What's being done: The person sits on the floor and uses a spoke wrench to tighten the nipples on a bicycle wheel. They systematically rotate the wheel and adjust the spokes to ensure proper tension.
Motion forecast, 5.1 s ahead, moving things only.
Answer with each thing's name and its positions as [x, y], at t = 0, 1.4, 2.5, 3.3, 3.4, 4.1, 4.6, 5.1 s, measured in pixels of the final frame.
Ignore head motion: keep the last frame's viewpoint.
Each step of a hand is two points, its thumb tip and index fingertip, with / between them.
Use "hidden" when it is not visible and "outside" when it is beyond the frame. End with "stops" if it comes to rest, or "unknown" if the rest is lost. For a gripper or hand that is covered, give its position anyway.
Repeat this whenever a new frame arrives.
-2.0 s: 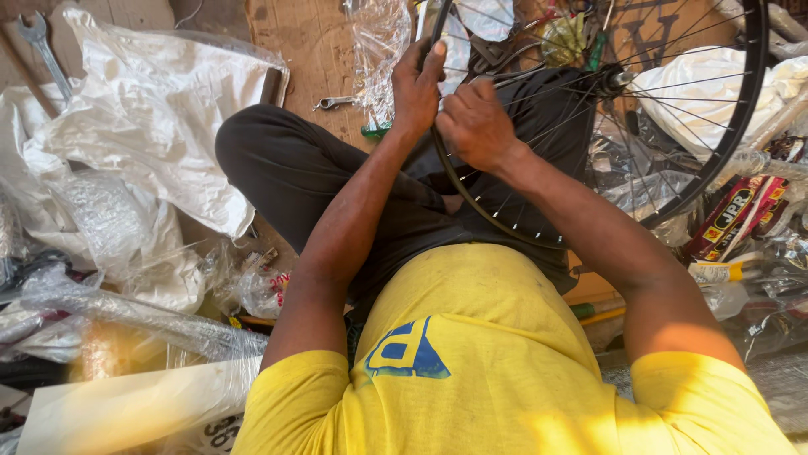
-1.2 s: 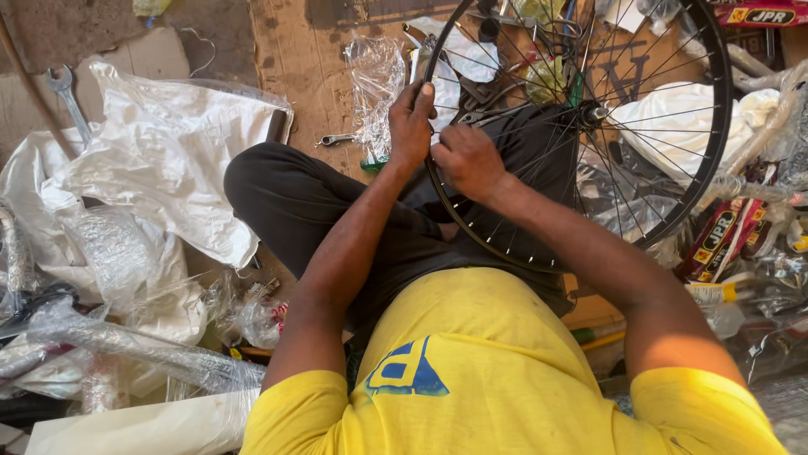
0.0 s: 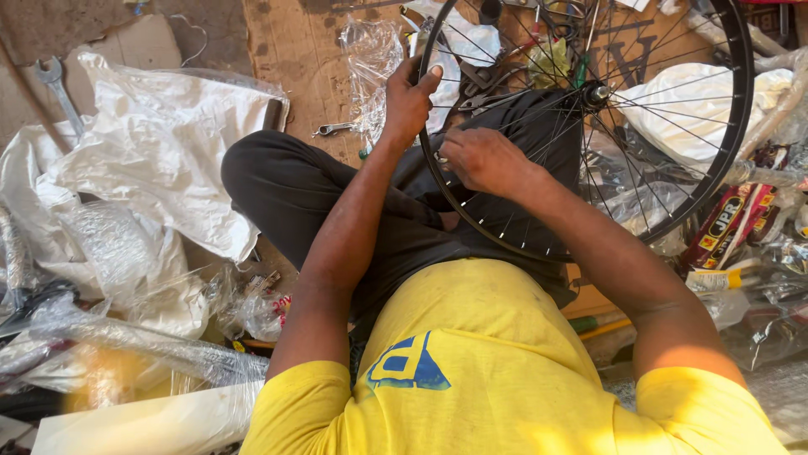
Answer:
black spoked bicycle wheel: [591, 96] [589, 97] [588, 93] [578, 86] [582, 83] [596, 98] [592, 90] [593, 82]
small round metal spoke wrench: [444, 157] [460, 128] [434, 148] [437, 149] [439, 152] [444, 156] [447, 152] [437, 150]
left hand: [438, 67]/[432, 55] [438, 74]/[430, 60] [435, 76]/[429, 67] [430, 76]/[418, 72] [432, 75]/[415, 62] [447, 79]/[432, 68] [430, 50]/[433, 45] [414, 53]/[428, 53]
right hand: [450, 162]/[450, 155] [466, 134]/[464, 122] [445, 151]/[447, 144] [447, 162]/[451, 141] [442, 156]/[443, 136] [450, 159]/[458, 154] [447, 147]/[444, 136] [446, 154]/[451, 149]

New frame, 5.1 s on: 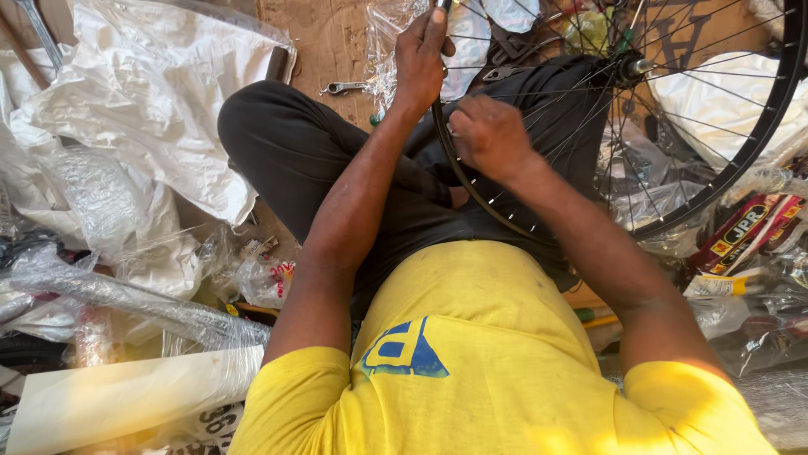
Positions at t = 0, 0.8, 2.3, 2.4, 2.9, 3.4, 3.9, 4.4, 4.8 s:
small round metal spoke wrench: [452, 129] [466, 121] hidden [459, 135] [454, 135] [476, 119] [457, 130] stops
left hand: [436, 19]/[451, 20] [441, 11]/[450, 34] [455, 31]/[450, 31] [454, 31]/[450, 31] [459, 32]/[452, 28] [458, 37]/[452, 32] [455, 43]/[450, 39] [455, 43]/[448, 30] [455, 42]/[448, 42]
right hand: [461, 134]/[468, 129] [462, 123]/[470, 113] [458, 138]/[462, 138] [471, 138]/[472, 133] [462, 136]/[463, 132] [481, 133]/[480, 124] [462, 147]/[462, 135] stops

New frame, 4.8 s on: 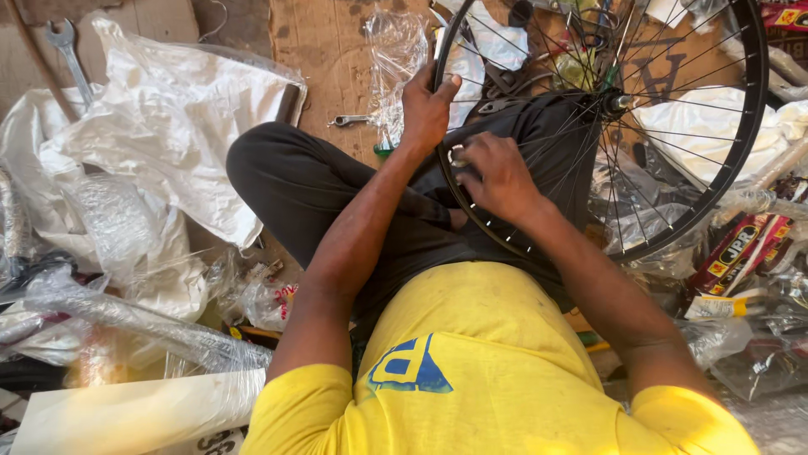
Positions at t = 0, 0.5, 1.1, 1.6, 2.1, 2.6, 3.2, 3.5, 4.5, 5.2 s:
small round metal spoke wrench: [457, 155] [459, 156] [459, 154] [452, 151] [457, 152] [451, 128] [453, 136] [449, 139] [450, 144] [468, 126]
left hand: [456, 79]/[449, 79] [459, 81]/[451, 71] [459, 79]/[451, 73] [423, 54]/[443, 87] [437, 63]/[448, 82] [444, 64]/[449, 72] [451, 68]/[446, 67] [443, 66]/[449, 69] [444, 70]/[452, 76] [433, 62]/[444, 89]
right hand: [462, 179]/[459, 157] [460, 178]/[462, 152] [464, 175]/[465, 151] [462, 155]/[458, 141] [460, 153]/[459, 141] [457, 135]/[452, 124] [456, 155]/[455, 126] [454, 154]/[457, 130] [456, 146]/[459, 130] [464, 133]/[477, 122]

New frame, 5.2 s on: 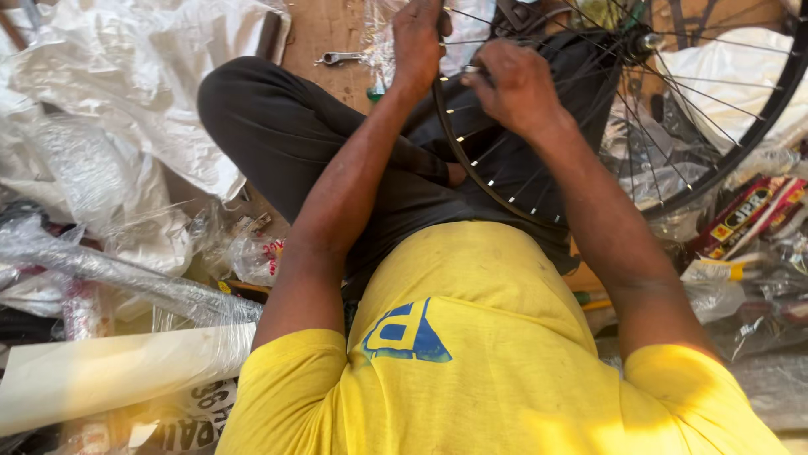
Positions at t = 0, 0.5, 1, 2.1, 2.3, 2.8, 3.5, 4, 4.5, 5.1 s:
small round metal spoke wrench: [471, 72] [464, 76] [451, 86] [452, 97] [449, 91] [456, 93] [451, 93] [467, 86] [462, 88] [457, 90]
left hand: outside/[444, 27] outside/[444, 25] [456, 3]/[451, 0] [455, 3]/[454, 1] [456, 5]/outside [460, 15]/[450, 1] outside/[445, 7] outside/[441, 21] outside/[443, 14] [457, 11]/[452, 1]
right hand: [466, 80]/[481, 66] [458, 78]/[469, 66] [461, 84]/[462, 69] [463, 112]/[460, 98] [466, 96]/[463, 87] [462, 121]/[465, 107] [453, 103]/[458, 80] [468, 95]/[471, 80] [456, 90]/[457, 88] [460, 97]/[462, 83]

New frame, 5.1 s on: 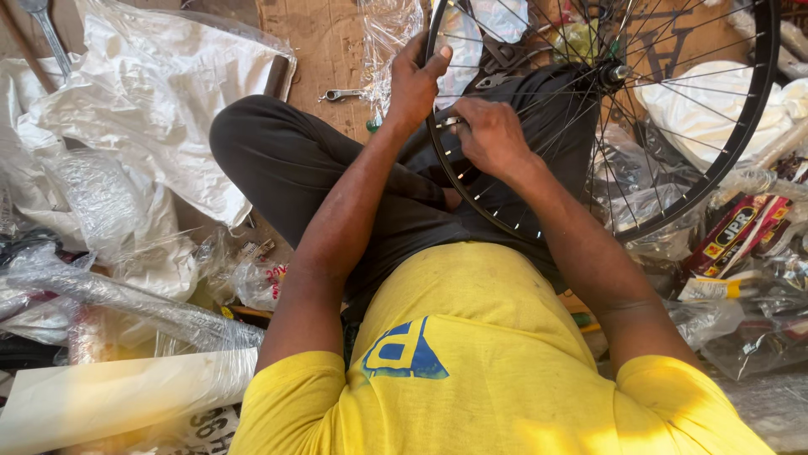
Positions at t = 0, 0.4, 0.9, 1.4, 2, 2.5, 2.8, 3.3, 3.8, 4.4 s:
small round metal spoke wrench: [451, 120] [448, 136] [444, 135] [452, 147] [457, 122] [446, 134] [453, 129] [452, 133] [448, 131] [460, 118]
left hand: [449, 50]/[445, 41] [449, 49]/[445, 40] [447, 55]/[437, 34] [452, 55]/[437, 43] [442, 54]/[436, 42] [443, 54]/[438, 45] [452, 56]/[444, 54] [433, 47]/[438, 45] [420, 45]/[436, 69] [424, 37]/[434, 62]
right hand: [454, 127]/[456, 114] [450, 149]/[451, 134] [452, 153]/[446, 130] [454, 152]/[457, 141] [469, 129]/[460, 115] [453, 136]/[451, 118] [455, 153]/[455, 135] [455, 141]/[459, 120] [457, 132]/[457, 116] [468, 126]/[463, 111]

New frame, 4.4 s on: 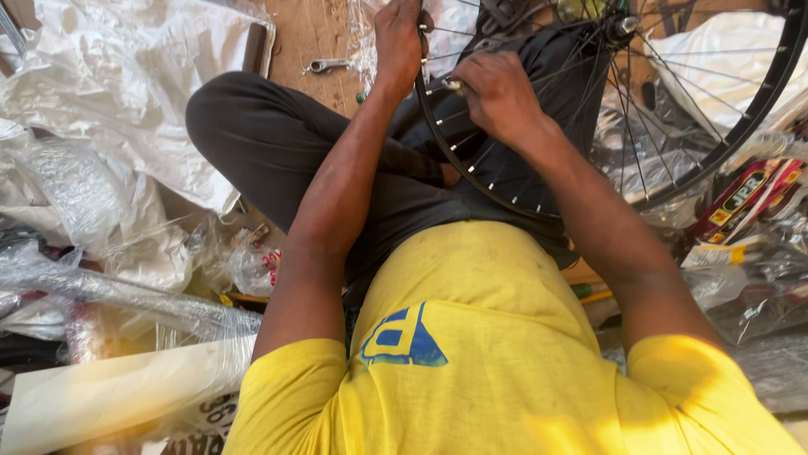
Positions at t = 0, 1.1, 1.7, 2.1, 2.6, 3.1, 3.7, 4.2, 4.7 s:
black spoked bicycle wheel: [615, 28] [614, 33] [612, 40] [611, 43] [616, 49] [611, 37] [610, 35] [613, 40] [603, 36]
small round metal spoke wrench: [453, 85] [437, 90] [451, 92] [442, 89] [446, 108] [457, 77] [439, 81] [442, 86] [446, 88]
left hand: outside/[424, 23] [432, 12]/[428, 0] [440, 18]/[432, 8] [445, 18]/[436, 15] [446, 22]/[435, 25] [441, 18]/[433, 22] [438, 10]/[432, 16] [437, 19]/[431, 13] [435, 13]/[428, 5]
right hand: [462, 93]/[457, 77] [441, 113]/[430, 89] [454, 104]/[451, 85] [452, 92]/[448, 79] [453, 110]/[449, 103] [460, 85]/[459, 68] [441, 107]/[436, 83] [443, 104]/[439, 84] [450, 97]/[446, 79]

